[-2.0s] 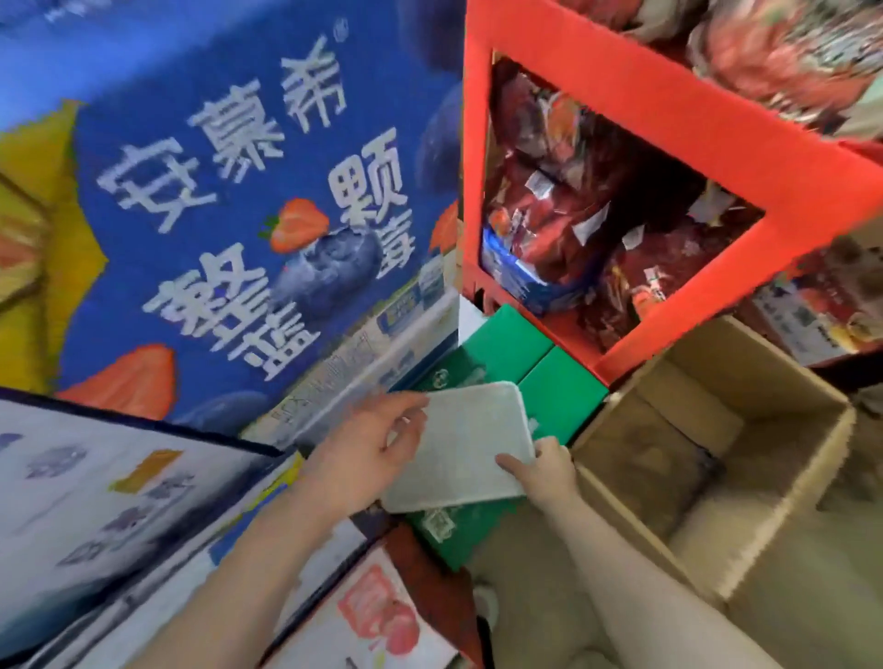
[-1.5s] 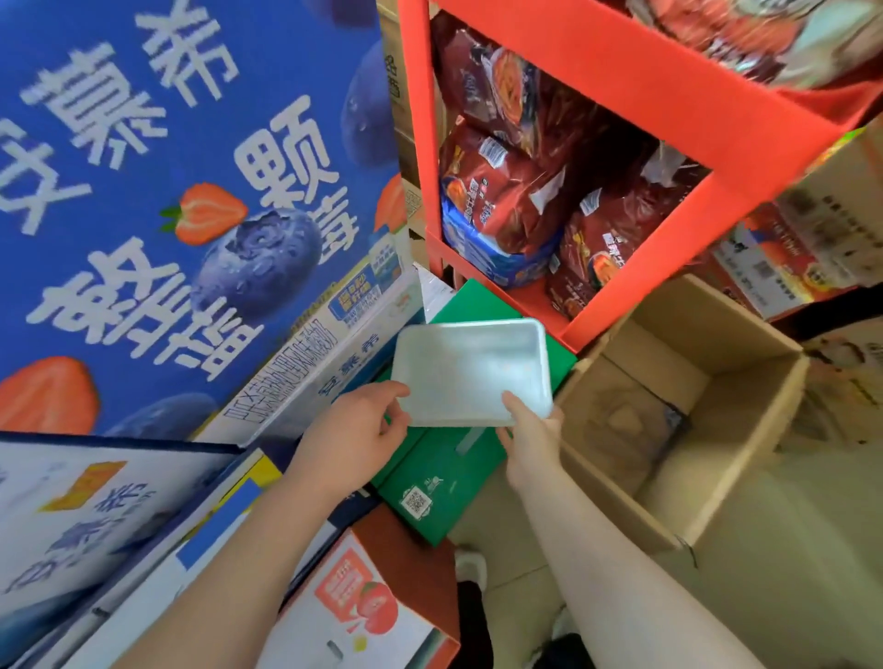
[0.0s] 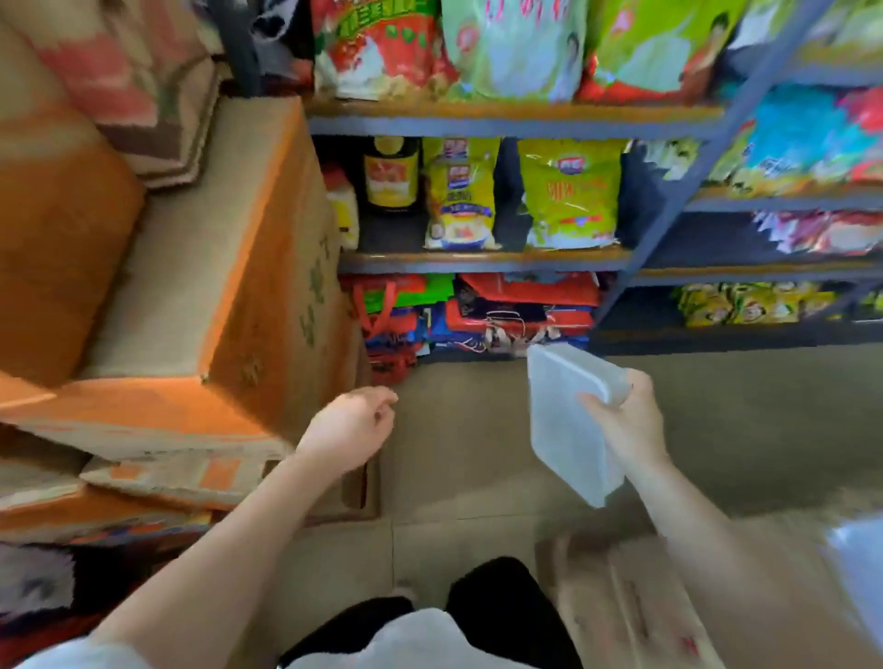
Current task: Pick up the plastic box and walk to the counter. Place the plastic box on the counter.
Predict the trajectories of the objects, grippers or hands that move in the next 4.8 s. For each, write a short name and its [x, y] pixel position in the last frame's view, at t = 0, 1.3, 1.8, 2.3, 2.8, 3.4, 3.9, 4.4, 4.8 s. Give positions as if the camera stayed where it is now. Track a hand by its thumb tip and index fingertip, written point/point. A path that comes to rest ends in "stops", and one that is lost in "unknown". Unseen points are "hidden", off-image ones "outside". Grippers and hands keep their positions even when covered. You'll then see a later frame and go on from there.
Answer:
white plastic box: [577, 421] outside outside outside outside outside outside outside outside
clear plastic lid: [568, 425] outside outside outside outside outside outside outside outside
left hand: [387, 404]/[395, 393] outside outside outside outside outside outside outside outside
right hand: [583, 393]/[612, 375] outside outside outside outside outside outside outside outside

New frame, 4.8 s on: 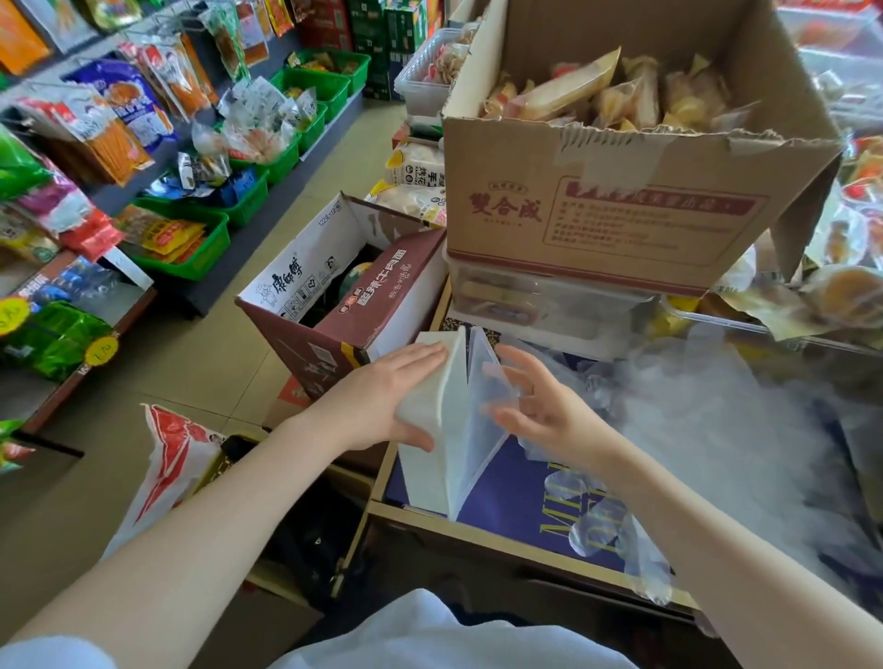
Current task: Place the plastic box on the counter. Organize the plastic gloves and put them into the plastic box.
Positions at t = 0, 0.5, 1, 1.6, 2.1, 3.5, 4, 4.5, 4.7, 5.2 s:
white plastic box: [435, 421] [427, 432] [427, 432] [444, 394] [457, 458] [460, 467] [460, 467] [460, 467] [460, 467] [482, 416]
clear plastic lid: [483, 414] [458, 432] [481, 448] [571, 408] [486, 327] [473, 372] [471, 360] stops
clear plastic glove: hidden hidden hidden hidden hidden [634, 461] [639, 436] [528, 376] [503, 402] [520, 375]
left hand: [438, 444]/[447, 340] [455, 415]/[437, 357] [453, 405]/[438, 363] [381, 376]/[386, 324] [391, 421]/[394, 388] [474, 443]/[481, 415] [515, 393]/[512, 386] [500, 358]/[504, 358] [475, 386]/[470, 383] [461, 365]/[459, 368]
right hand: [489, 407]/[491, 344] [473, 362]/[475, 381] [490, 387]/[492, 365] [598, 392]/[600, 384] [517, 345]/[490, 327] [604, 387]/[608, 382] [641, 402]/[640, 400] [538, 382]/[526, 378] [560, 422]/[562, 396] [589, 421]/[587, 426]

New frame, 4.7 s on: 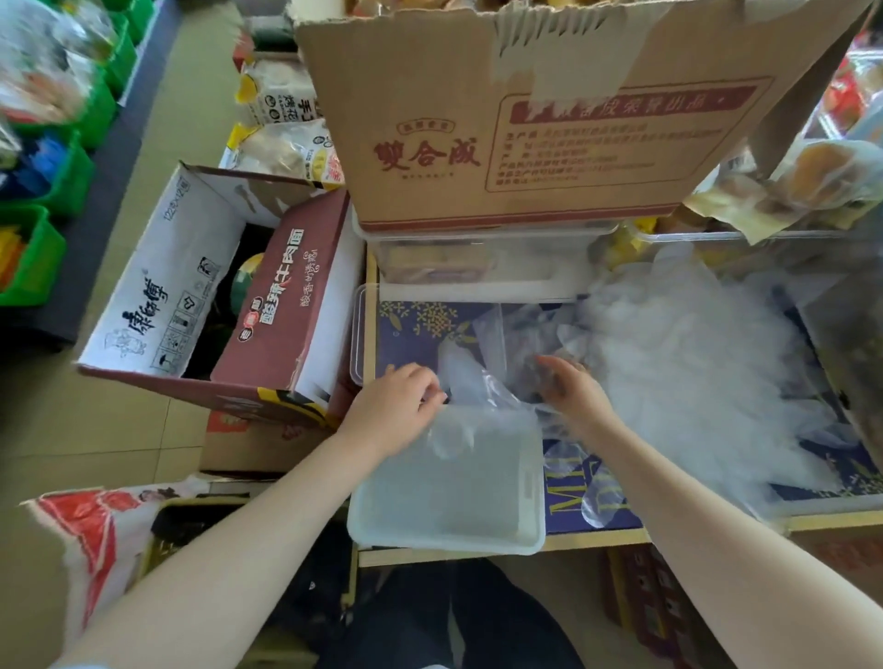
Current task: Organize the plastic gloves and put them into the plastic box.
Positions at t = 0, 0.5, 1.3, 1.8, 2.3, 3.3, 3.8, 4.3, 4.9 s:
white plastic box: [448, 479] [463, 428] [449, 355] [450, 331] stops
clear plastic glove: [476, 386] [493, 361] [539, 325] [558, 443] [529, 417] [538, 458] [491, 470] [498, 463] [486, 462]
left hand: [442, 386]/[435, 379] [421, 370]/[417, 370] [526, 417]/[537, 406] [489, 491]/[503, 484] [413, 421]/[435, 399] [478, 370]/[483, 389] [425, 414]/[408, 390] [468, 440]/[450, 400] [438, 426]/[437, 395]
right hand: [541, 389]/[535, 357] [570, 378]/[567, 382] [670, 422]/[663, 423] [567, 408]/[583, 371] [549, 383]/[549, 371] [536, 427]/[550, 435] [575, 421]/[580, 382] [513, 462]/[523, 410] [513, 411]/[497, 428]

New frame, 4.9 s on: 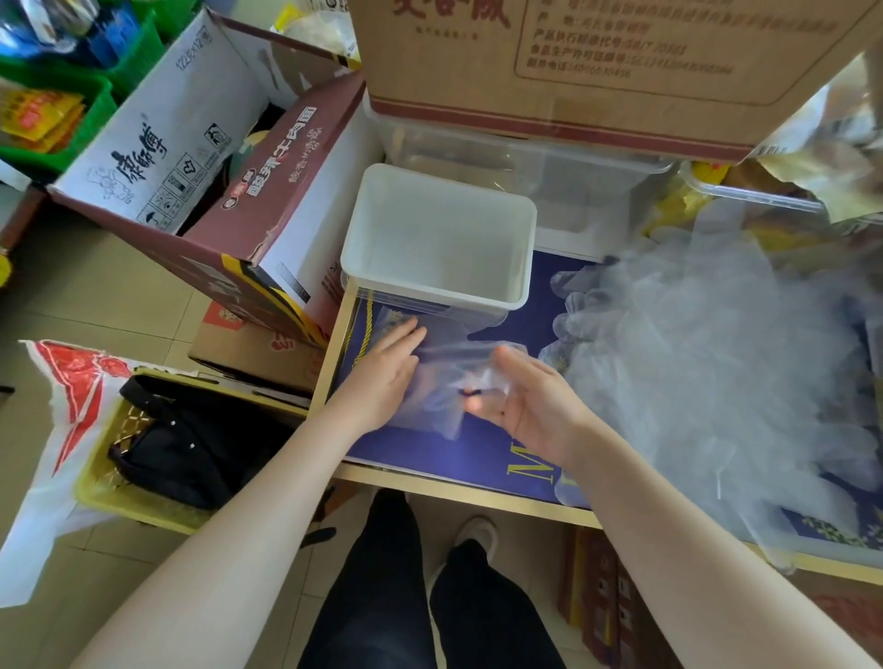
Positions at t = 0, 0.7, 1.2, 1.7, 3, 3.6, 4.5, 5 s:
clear plastic glove: [435, 379] [443, 395] [449, 409] [422, 411] stops
clear plastic glove: hidden hidden hidden [648, 426] [718, 459] [549, 445] [548, 365] [397, 432]
left hand: [413, 352]/[421, 323] [421, 362]/[434, 324] [463, 441]/[436, 351] [501, 448]/[493, 369] [604, 378]/[610, 384] [503, 378]/[481, 387] [405, 319]/[429, 342] [391, 382]/[396, 386]
right hand: [491, 348]/[467, 360] [446, 438]/[444, 421] [582, 411]/[583, 431] [640, 382]/[637, 385] [670, 395]/[652, 399] [624, 364]/[587, 323] [588, 284]/[583, 308] [376, 417]/[408, 386]

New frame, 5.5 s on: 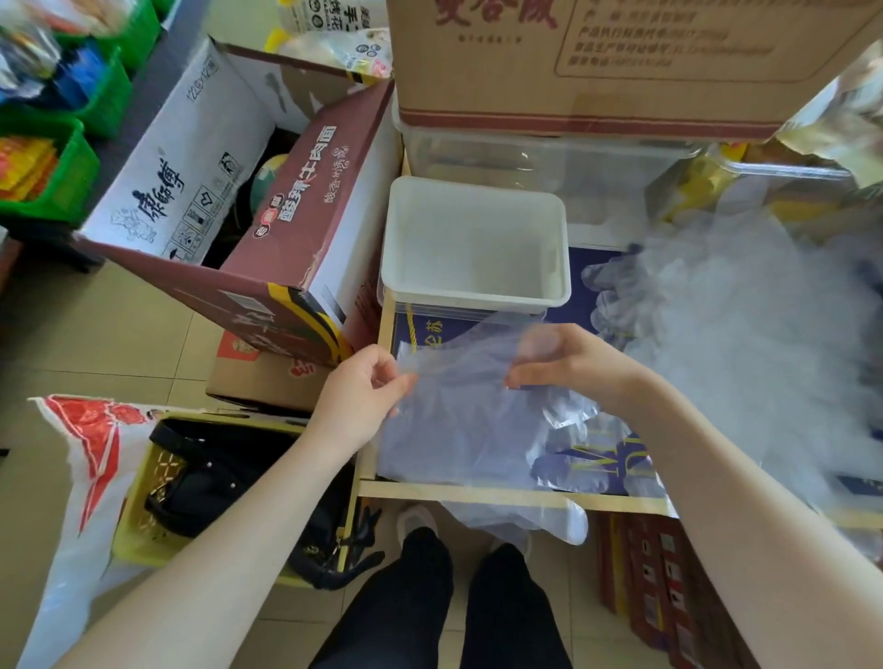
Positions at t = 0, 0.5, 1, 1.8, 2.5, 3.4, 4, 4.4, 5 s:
clear plastic glove: [476, 407] [477, 401] [498, 399] [535, 417] [535, 417] [535, 417] [535, 417] [535, 417] hidden
clear plastic glove: hidden hidden hidden [723, 368] [765, 377] [699, 356] [710, 313] [632, 388] [485, 423]
left hand: [413, 372]/[395, 384] [417, 337]/[402, 352] [456, 429]/[459, 399] [516, 408]/[482, 379] [791, 361]/[775, 346] [653, 318]/[662, 335] [651, 249]/[678, 269] [574, 283]/[588, 295] [415, 374]/[415, 371]
right hand: [508, 380]/[527, 376] [535, 374]/[544, 380] [553, 371]/[563, 351] [689, 356]/[722, 321] [790, 365]/[771, 358] [790, 314]/[776, 315] [828, 287]/outside [679, 303]/[700, 310] [526, 396]/[538, 403]

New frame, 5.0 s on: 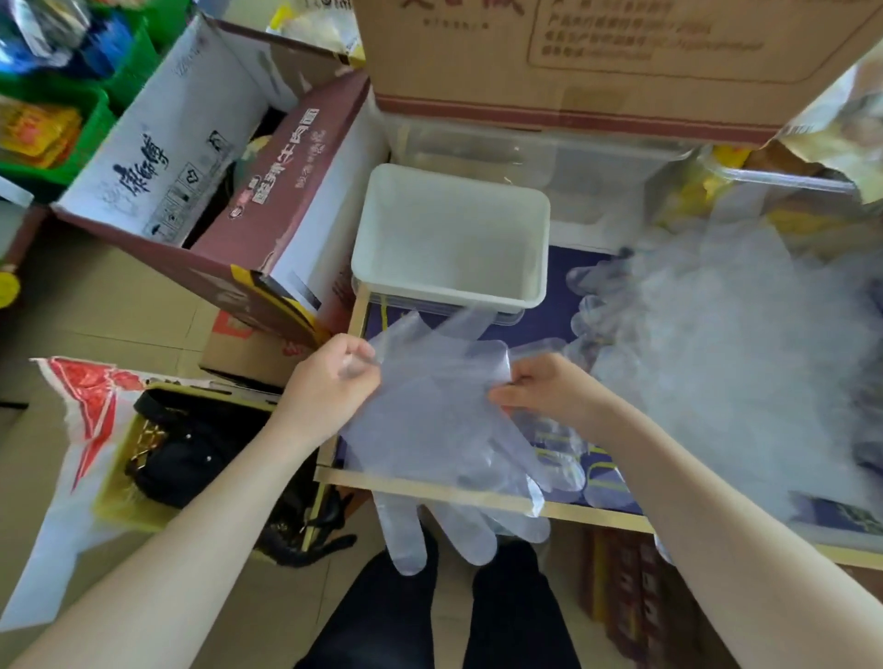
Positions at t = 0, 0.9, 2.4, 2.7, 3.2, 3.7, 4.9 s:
clear plastic glove: [441, 421] [414, 413] [410, 402] [435, 396] [471, 396] [536, 406] [536, 406]
clear plastic glove: hidden hidden hidden hidden hidden [692, 381] [576, 427]
left hand: [377, 366]/[376, 363] [368, 383]/[358, 394] [442, 416]/[430, 346] [447, 421]/[423, 355] [457, 424]/[429, 359] [548, 392]/[538, 355] [560, 366]/[560, 375]
right hand: [489, 396]/[500, 405] [507, 372]/[517, 358] [430, 375]/[428, 334] [522, 364]/[494, 340] [477, 425]/[498, 380] [694, 375]/[712, 355] [590, 385]/[601, 376]

